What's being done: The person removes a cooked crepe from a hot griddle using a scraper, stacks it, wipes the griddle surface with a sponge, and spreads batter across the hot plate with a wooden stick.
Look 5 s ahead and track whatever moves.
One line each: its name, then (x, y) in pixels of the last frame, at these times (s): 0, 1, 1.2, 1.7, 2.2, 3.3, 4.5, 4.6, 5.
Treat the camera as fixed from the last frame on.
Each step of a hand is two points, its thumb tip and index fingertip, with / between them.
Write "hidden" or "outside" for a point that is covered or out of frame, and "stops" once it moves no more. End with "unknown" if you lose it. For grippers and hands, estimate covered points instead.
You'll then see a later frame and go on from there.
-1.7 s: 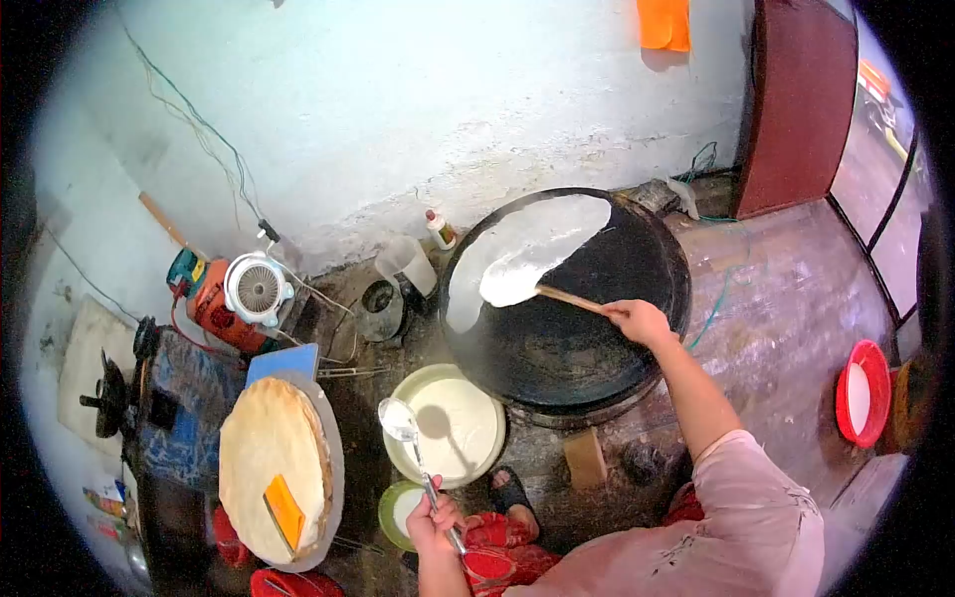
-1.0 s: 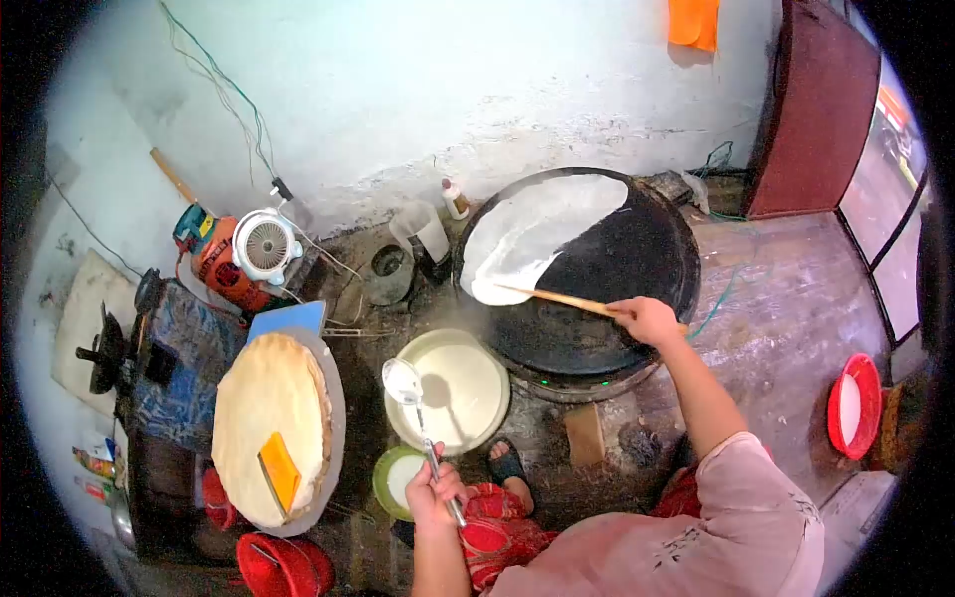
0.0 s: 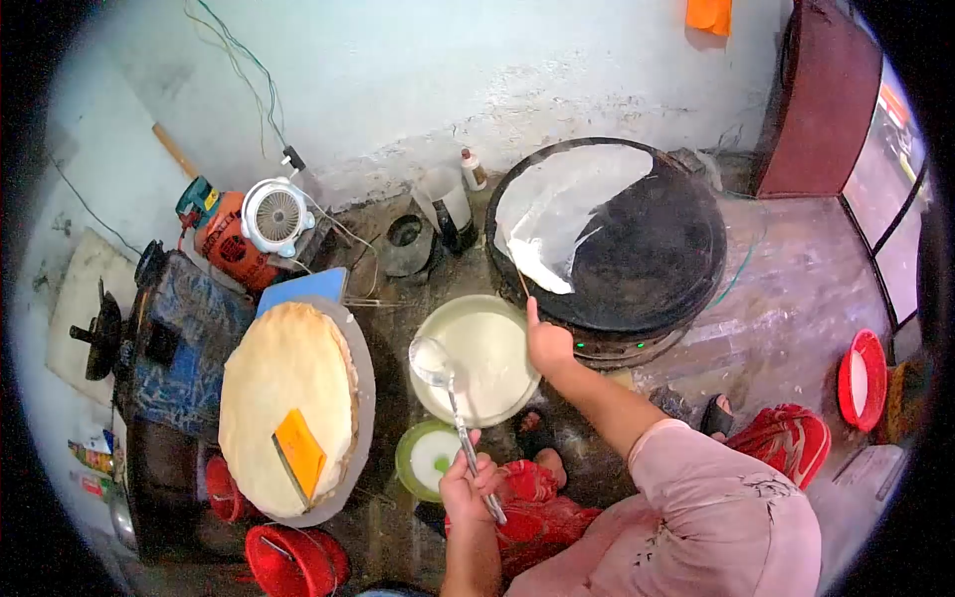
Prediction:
wooden spreading stick: (527, 293) (590, 319) (603, 311) (639, 311) (629, 355) (716, 225) (709, 190) (701, 186) (687, 171)
metal ladle: (457, 416) (463, 417) (469, 419) (477, 415) (496, 407) (530, 363) (538, 337) (540, 338) (542, 329)
left hand: (456, 449)/(472, 433) (463, 452)/(480, 435) (464, 452)/(482, 436) (474, 447)/(492, 432) (489, 439)/(509, 423) (526, 398)/(544, 381) (541, 375)/(551, 360) stops
right hand: (542, 339)/(541, 300) (596, 393)/(601, 354) (612, 386)/(614, 344) (650, 389)/(657, 345) (671, 375)/(667, 350) (748, 269)/(739, 247) (733, 210)/(721, 197) (727, 207)/(716, 194) (713, 192)/(700, 176)

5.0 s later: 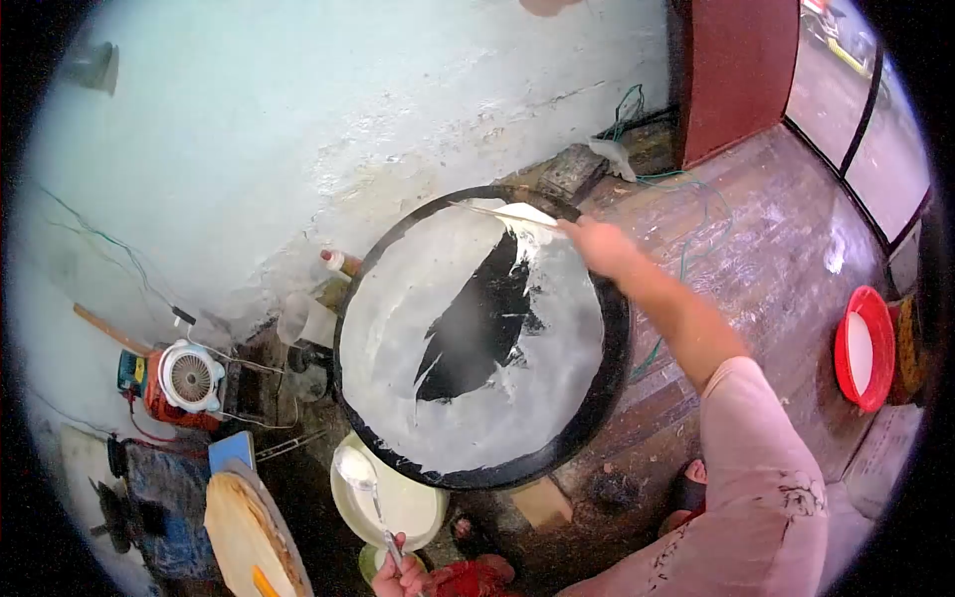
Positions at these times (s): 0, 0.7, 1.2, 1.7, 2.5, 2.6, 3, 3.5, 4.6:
wooden spreading stick: (546, 225) (557, 270) (530, 329) (527, 353) (483, 433) (493, 401) (530, 377) (523, 412) (568, 402)
metal ladle: (380, 516) (375, 536) (371, 554) (361, 561) (362, 569) (361, 570) (362, 570) (363, 567) (370, 570)
left hand: (389, 559)/(398, 541) (383, 570)/(394, 555) (379, 582)/(388, 570) (373, 590)/(384, 574) stops
right hand: (595, 241)/(570, 222) (588, 295)/(579, 288) (575, 358)/(568, 343) (555, 388)/(549, 373) (528, 463)/(508, 443) (541, 453)/(524, 428) (575, 424)/(558, 397) (583, 452)/(574, 423) (616, 420)/(611, 403)

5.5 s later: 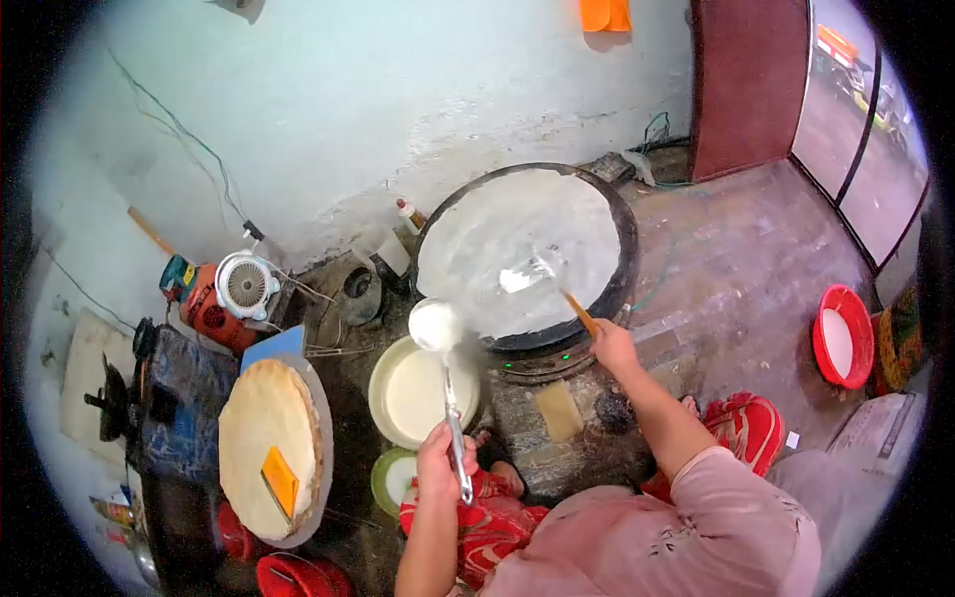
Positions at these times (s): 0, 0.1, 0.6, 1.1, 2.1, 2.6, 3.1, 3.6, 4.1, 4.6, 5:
wooden spreading stick: (575, 306) (559, 319) (535, 337) (505, 364) (446, 414) (521, 412) (489, 404) (492, 405) (575, 338) (563, 302) (591, 311)
metal ladle: (449, 388) (459, 380) (490, 327) (434, 316) (422, 436) (430, 426) stops
left hand: (445, 425)/(458, 415) (456, 414)/(469, 408) (500, 356)/(508, 356) (421, 366)/(442, 340) (407, 448)/(420, 445) (408, 436)/(421, 432) (424, 488)/(430, 485) (412, 512)/(419, 506) (392, 523)/(383, 511) (421, 526)/(398, 511) (422, 525)/(401, 510)
right hand: (589, 330)/(586, 323) (583, 339)/(582, 332) (557, 366)/(555, 357) (572, 344)/(572, 335) (475, 427)/(471, 417) (553, 436)/(548, 424) (516, 425)/(513, 414) (526, 425)/(521, 411) (591, 362)/(587, 348) (577, 331)/(575, 316) (594, 323)/(590, 311)

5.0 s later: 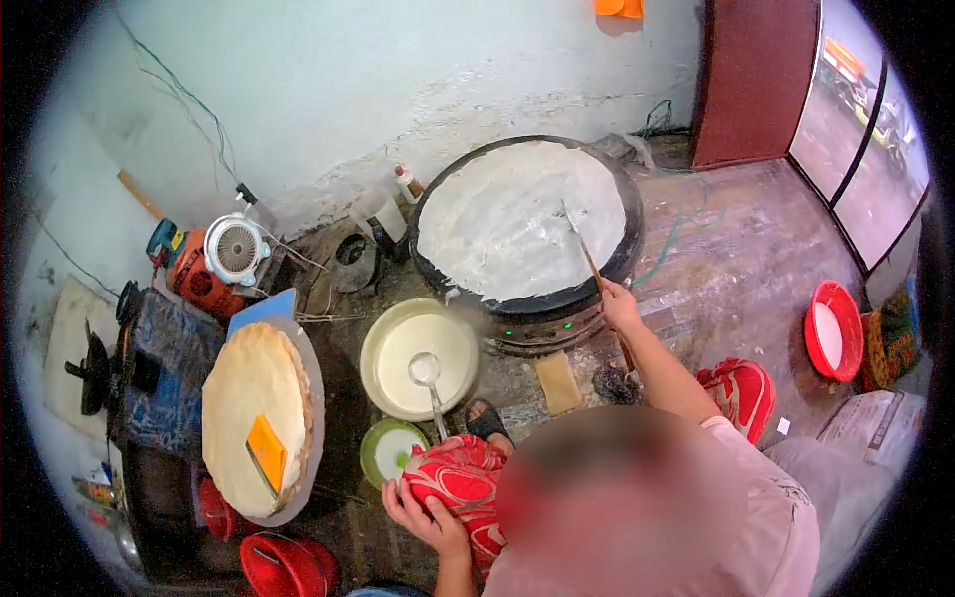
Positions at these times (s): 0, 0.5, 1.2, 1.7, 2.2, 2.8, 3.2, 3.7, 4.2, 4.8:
wooden spreading stick: (598, 278) (573, 248) (599, 246) (597, 261) (630, 295) (589, 284) (605, 296) (483, 351) (425, 424) (409, 437)
green spatula: (403, 460) (403, 460) (403, 460) (403, 460) (403, 460) (403, 460) (403, 460) (403, 460) (414, 475) (425, 475)
right hand: (602, 290)/(597, 278) (590, 279)/(586, 266) (615, 282)/(612, 267) (615, 292)/(611, 279) (630, 306)/(624, 293) (607, 318)/(603, 300) (618, 324)/(615, 306) (548, 395)/(536, 370) (467, 411)/(452, 405) (436, 428)/(430, 423)

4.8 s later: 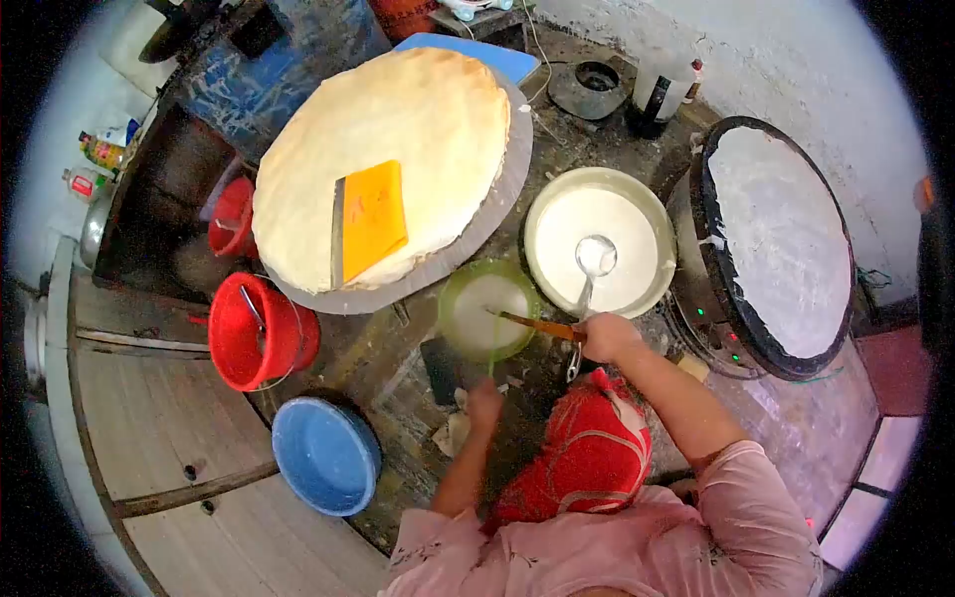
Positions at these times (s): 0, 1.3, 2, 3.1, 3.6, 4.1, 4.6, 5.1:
wooden spreading stick: (549, 327) (551, 315) (689, 321) (784, 338) (774, 331) (769, 336) (719, 348) (662, 277)
green spatula: (492, 346) (505, 342) (534, 310) (637, 300) (655, 290) (617, 285) (503, 334) (495, 340)
left hand: (493, 387)/(491, 396) (494, 388)/(491, 391) (522, 376)/(520, 368) (635, 334)/(629, 324) (648, 317)/(643, 315) (604, 336)/(601, 320) (508, 359)/(503, 351) (478, 333)/(462, 306)
right hand: (590, 348)/(582, 332) (599, 336)/(581, 324) (728, 404)/(725, 381) (786, 450)/(796, 426) (781, 447)/(787, 423) (778, 446)/(783, 423) (733, 433)/(741, 407) (659, 338)/(672, 305)

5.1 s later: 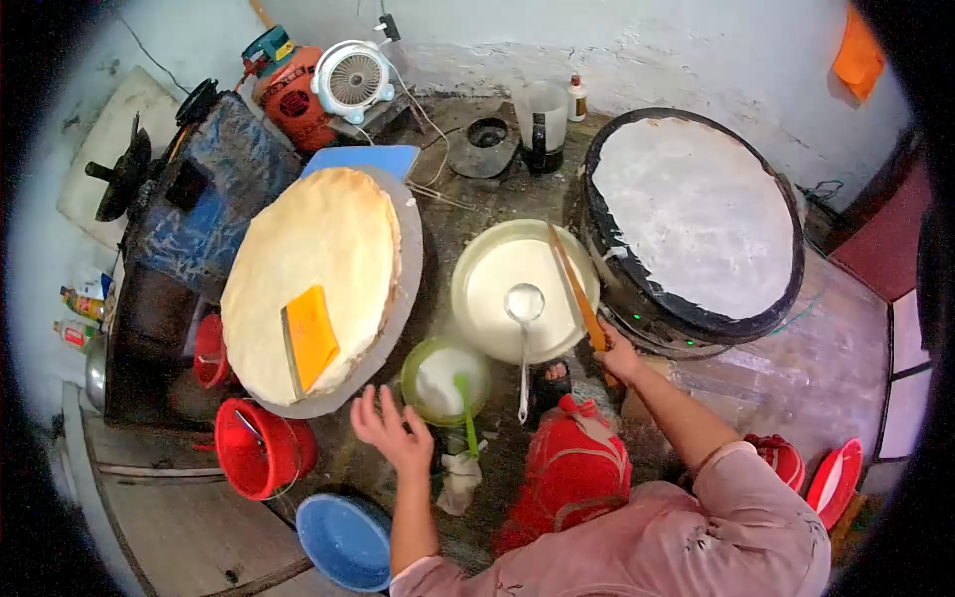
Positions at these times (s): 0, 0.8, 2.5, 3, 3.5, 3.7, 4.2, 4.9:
orange scraper: (309, 339) (292, 325) hidden hidden (574, 174) (626, 305) (790, 229) (771, 335)
left hand: (406, 407)/(385, 389) (287, 346)/(279, 352) unknown
right hand: (597, 356)/(601, 322) (641, 391)/(639, 372) unknown

